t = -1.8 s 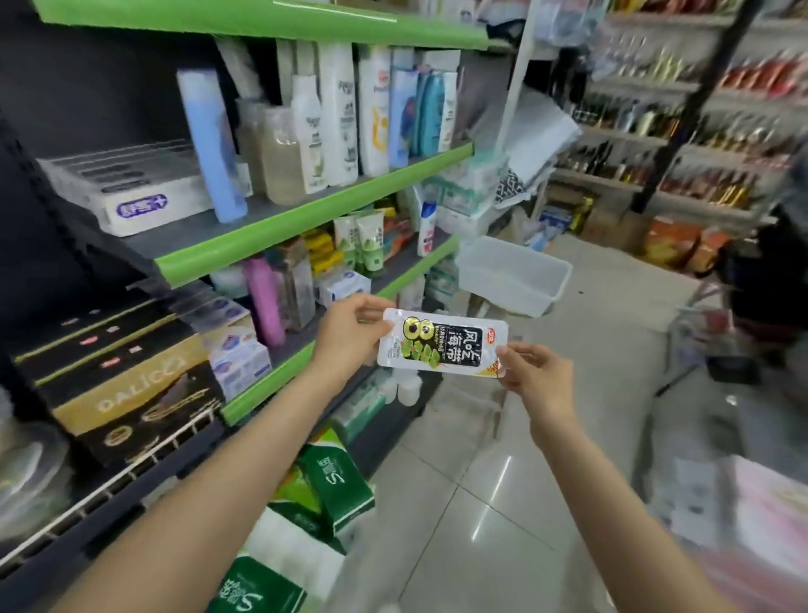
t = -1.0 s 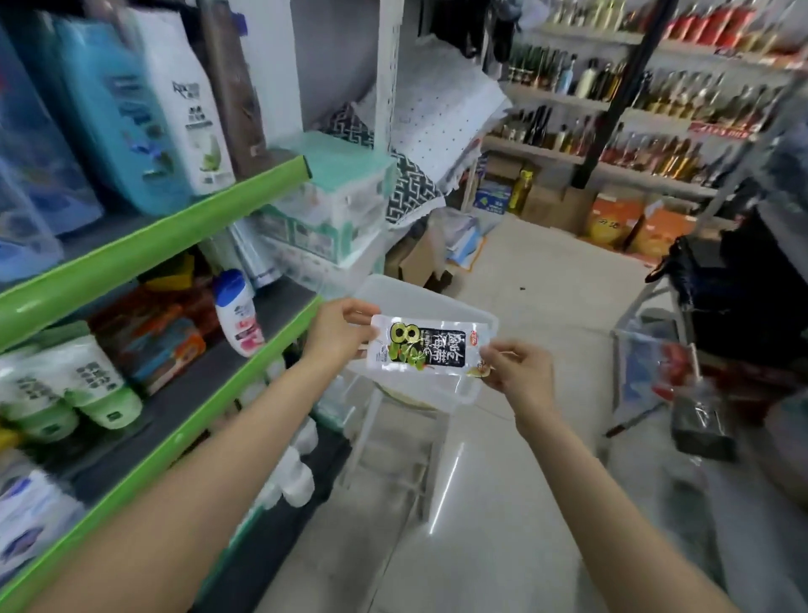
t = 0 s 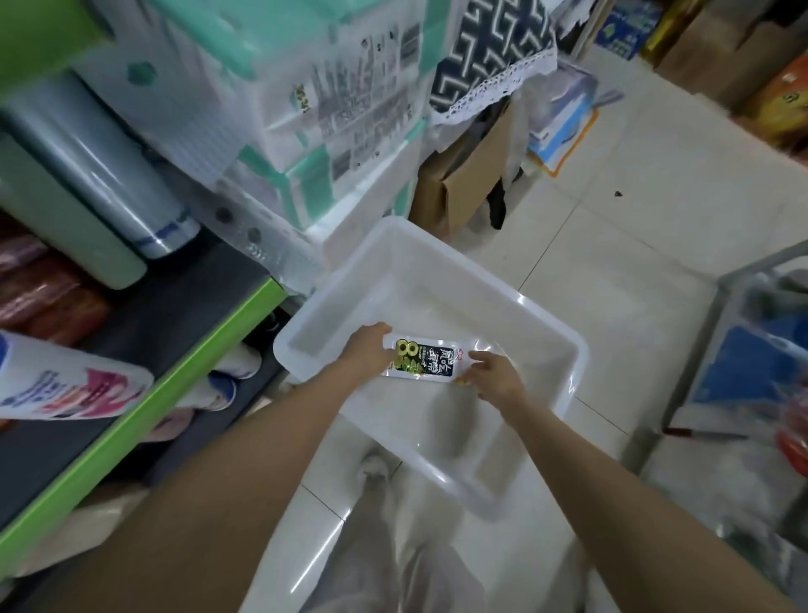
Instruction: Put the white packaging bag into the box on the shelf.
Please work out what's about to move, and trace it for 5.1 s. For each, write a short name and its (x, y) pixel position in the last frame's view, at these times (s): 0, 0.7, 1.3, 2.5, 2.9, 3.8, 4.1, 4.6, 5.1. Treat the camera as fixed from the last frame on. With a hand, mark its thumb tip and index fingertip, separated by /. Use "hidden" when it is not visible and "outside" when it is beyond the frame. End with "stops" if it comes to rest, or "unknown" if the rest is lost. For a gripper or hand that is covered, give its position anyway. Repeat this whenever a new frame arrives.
left hand: (392, 350)/(386, 325) (258, 481)/(256, 474) outside unknown
right hand: (464, 370)/(464, 357) (350, 440)/(350, 421) outside unknown

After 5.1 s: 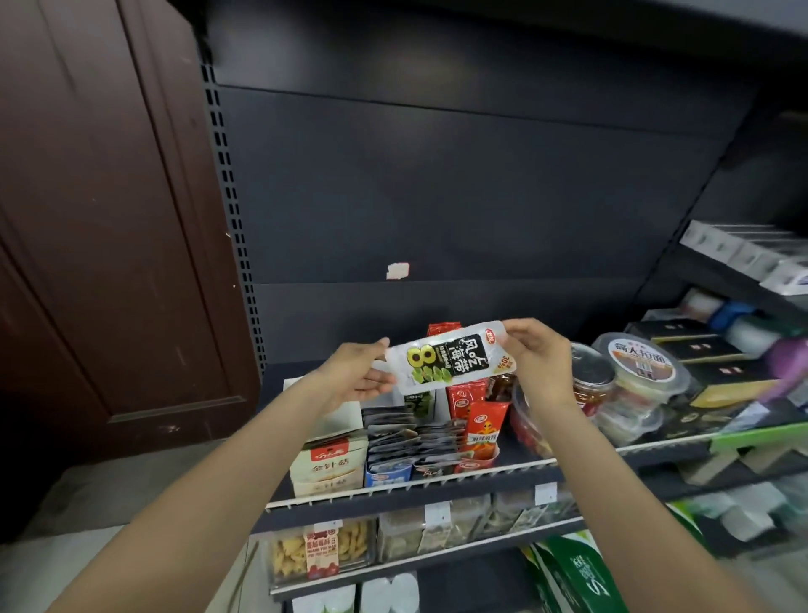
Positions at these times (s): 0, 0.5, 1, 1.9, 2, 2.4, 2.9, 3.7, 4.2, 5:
white seaweed snack packet: (449, 358) (424, 327) (421, 326) (420, 388) stops
white seaweed snack packet: hidden hidden hidden hidden hidden hidden hidden (453, 384) (468, 336) (461, 334)
left hand: (391, 341)/(394, 361) (368, 330)/(373, 300) (367, 328)/(373, 321) (393, 405)/(372, 354) (392, 405)/(371, 354) (397, 401)/(384, 352) (388, 404)/(386, 399) (387, 385)/(388, 379) (411, 325)/(426, 353) (410, 354)/(403, 301)
right hand: (498, 334)/(493, 330) (475, 340)/(473, 311) (476, 319)/(471, 315) (432, 355)/(423, 354) (432, 356)/(422, 354) (428, 376)/(421, 364) (434, 424)/(425, 417) (472, 353)/(465, 352) (519, 323)/(514, 319) (508, 351)/(507, 310)

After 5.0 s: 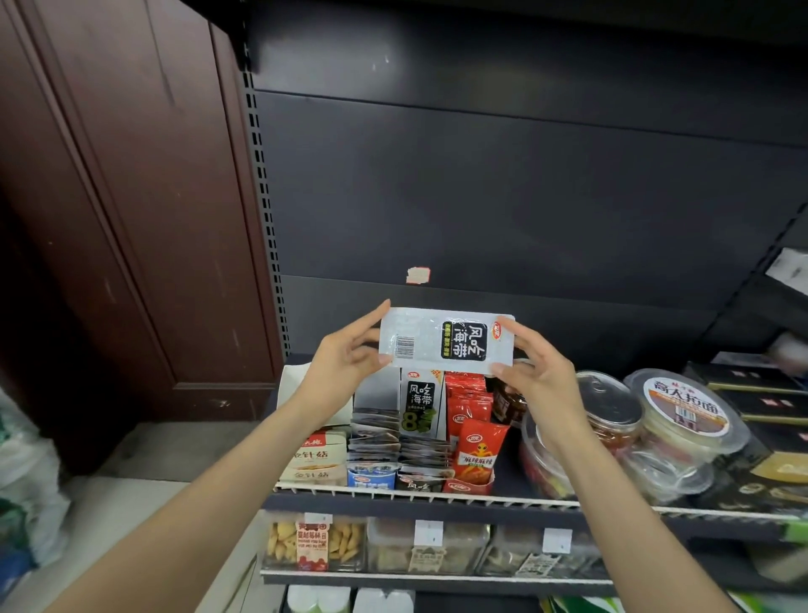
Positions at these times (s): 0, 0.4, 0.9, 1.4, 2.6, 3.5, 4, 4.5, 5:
white seaweed snack packet: (446, 340) (446, 351) (452, 375) (422, 401) stops
white seaweed snack packet: hidden hidden hidden hidden (419, 429) (461, 354) (447, 361) (445, 364) (444, 378)
left hand: (389, 354)/(387, 298) (388, 373)/(395, 348) (394, 402)/(385, 347) (391, 411)/(385, 358) (384, 428)/(376, 406) (402, 362)/(411, 351) (401, 370)/(401, 319) (396, 371)/(395, 335) (383, 444)/(383, 389)
right hand: (494, 365)/(498, 321) (500, 355)/(491, 331) (473, 351)/(468, 346) (435, 367)/(424, 365) (434, 419)/(417, 414) (518, 361)/(508, 350) (506, 389)/(503, 348) (507, 379)/(497, 349) (479, 355)/(477, 348)

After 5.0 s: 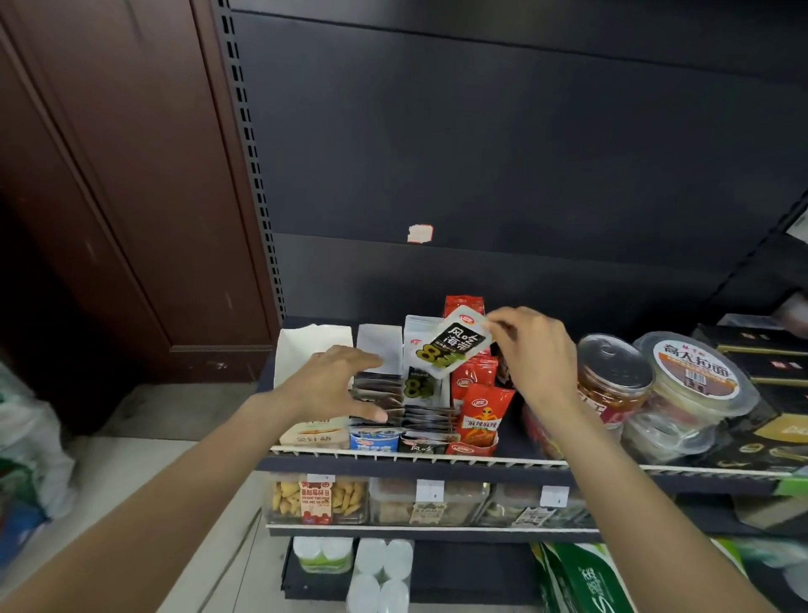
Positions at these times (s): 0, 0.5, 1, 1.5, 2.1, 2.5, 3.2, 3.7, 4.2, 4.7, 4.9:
white seaweed snack packet: (451, 343) (441, 349) (421, 372) stops
white seaweed snack packet: hidden hidden hidden hidden (418, 401) (445, 376) (479, 320) (484, 321) (466, 321) (458, 353) (448, 352)
left hand: (388, 410)/(385, 354) (382, 413)/(386, 364) (381, 406)/(386, 364) (381, 402)/(386, 363) (380, 403)/(382, 369) (383, 368)/(390, 349) (433, 310)/(437, 313) (435, 327)/(437, 296) (417, 328)/(418, 279) (396, 363)/(394, 342) (384, 412)/(386, 361)
right hand: (490, 318)/(486, 312) (468, 316)/(463, 312) (438, 342)/(422, 335) (419, 391)/(413, 380) (431, 397)/(419, 393) (460, 346)/(453, 340) (538, 327)/(535, 319) (550, 336)/(541, 317) (524, 357)/(529, 307) (487, 322)/(485, 313) (469, 324)/(465, 319)

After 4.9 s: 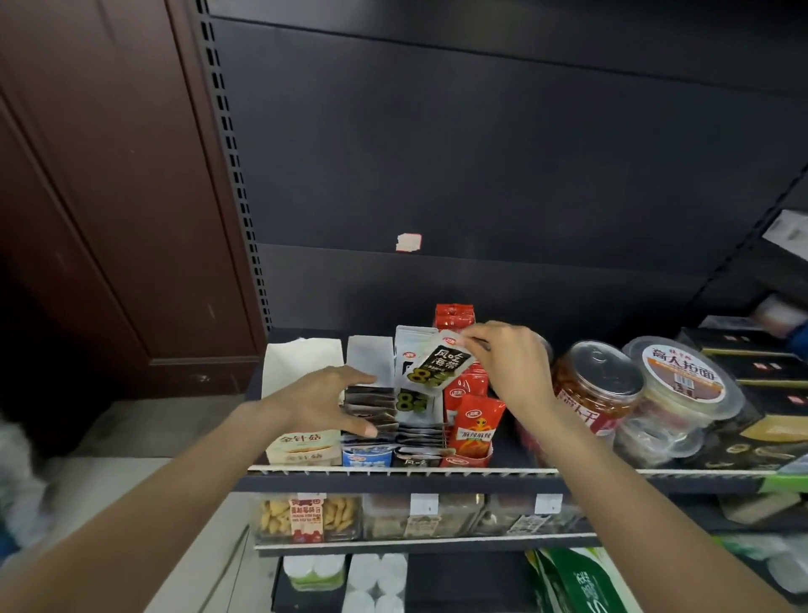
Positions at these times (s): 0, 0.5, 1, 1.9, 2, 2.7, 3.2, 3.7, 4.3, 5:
white seaweed snack packet: (441, 363) (415, 388) (416, 388) (416, 388) (416, 388) (416, 388) (416, 388) (416, 388) hidden hidden
white seaweed snack packet: hidden hidden hidden (454, 334) (451, 335) (451, 338) (444, 341) (451, 354) (414, 386) (414, 389)
left hand: (378, 428)/(378, 373) (376, 426)/(377, 373) (376, 426)/(374, 380) (388, 322)/(399, 350) (386, 312)/(404, 346) (394, 344)/(394, 289) (387, 348)/(387, 314) (389, 408)/(383, 366) (375, 389)/(377, 382) (376, 400)/(372, 379)
right hand: (462, 336)/(458, 330) (426, 358)/(407, 348) (417, 422)/(407, 403) (509, 319)/(500, 314) (511, 323)/(501, 319) (511, 357)/(511, 317) (511, 342)/(501, 322) (485, 337)/(479, 331) (431, 350)/(418, 343) (423, 400)/(411, 389)

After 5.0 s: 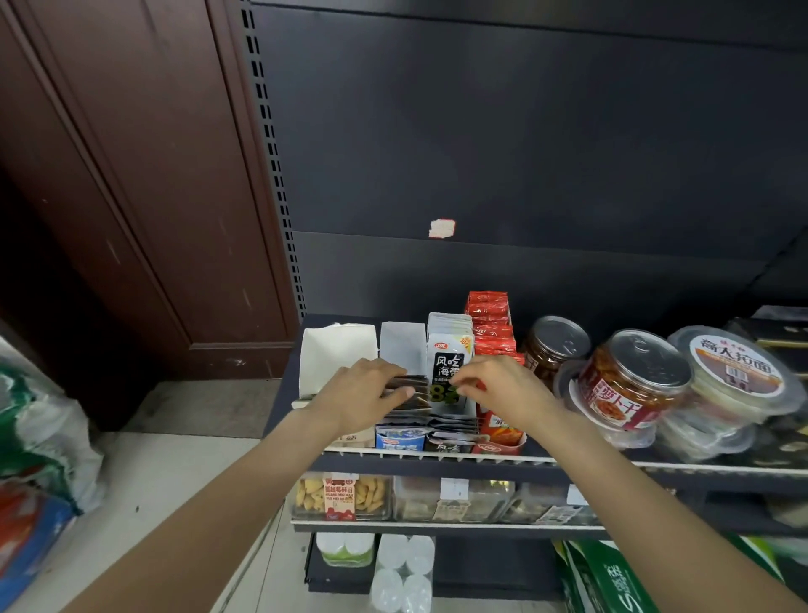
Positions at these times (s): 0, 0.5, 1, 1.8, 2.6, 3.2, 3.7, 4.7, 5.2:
white seaweed snack packet: hidden (449, 418) (465, 397) (486, 321) (460, 326) (487, 352) (452, 378) stops
white seaweed snack packet: hidden hidden hidden hidden hidden hidden hidden (447, 415) (468, 390)
left hand: (411, 385)/(406, 364) (409, 397)/(406, 370) (411, 387)/(404, 372) (426, 325)/(427, 308) (410, 338)/(399, 300) (418, 392)/(400, 337) (410, 404)/(404, 365) (412, 420)/(408, 370) (419, 385)/(413, 357)
right hand: (457, 386)/(445, 376) (452, 410)/(446, 403) (475, 369)/(468, 366) (540, 320)/(531, 308) (529, 322)/(514, 291) (519, 325)/(513, 324) (468, 339)/(454, 335) (462, 414)/(449, 403) (487, 362)/(480, 355)

